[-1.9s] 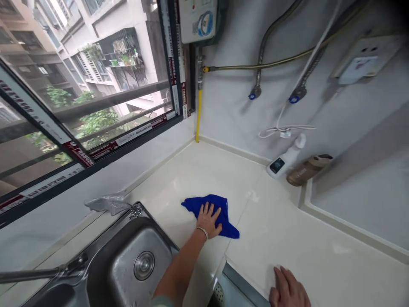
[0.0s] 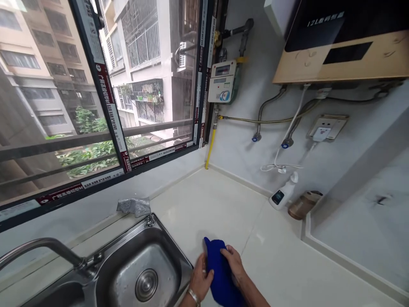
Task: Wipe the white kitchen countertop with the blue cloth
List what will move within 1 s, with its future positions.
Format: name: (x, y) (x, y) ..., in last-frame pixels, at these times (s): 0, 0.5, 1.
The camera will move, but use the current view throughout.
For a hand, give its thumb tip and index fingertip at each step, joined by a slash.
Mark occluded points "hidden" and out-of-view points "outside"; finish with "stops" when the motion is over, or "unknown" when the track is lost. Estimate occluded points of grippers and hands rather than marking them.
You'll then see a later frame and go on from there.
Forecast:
blue cloth: (220, 272) (220, 241) (218, 250)
left hand: (211, 272)/(208, 254) (201, 251)/(208, 247) (206, 251)/(203, 251)
right hand: (220, 248)/(225, 253) (233, 253)/(238, 254) (237, 253)/(236, 260)

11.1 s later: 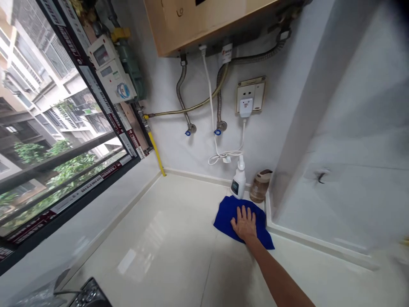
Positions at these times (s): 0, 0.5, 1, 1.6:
blue cloth: (242, 221) (275, 278) outside outside
right hand: (235, 219)/(238, 208) (270, 281)/(265, 258) outside outside

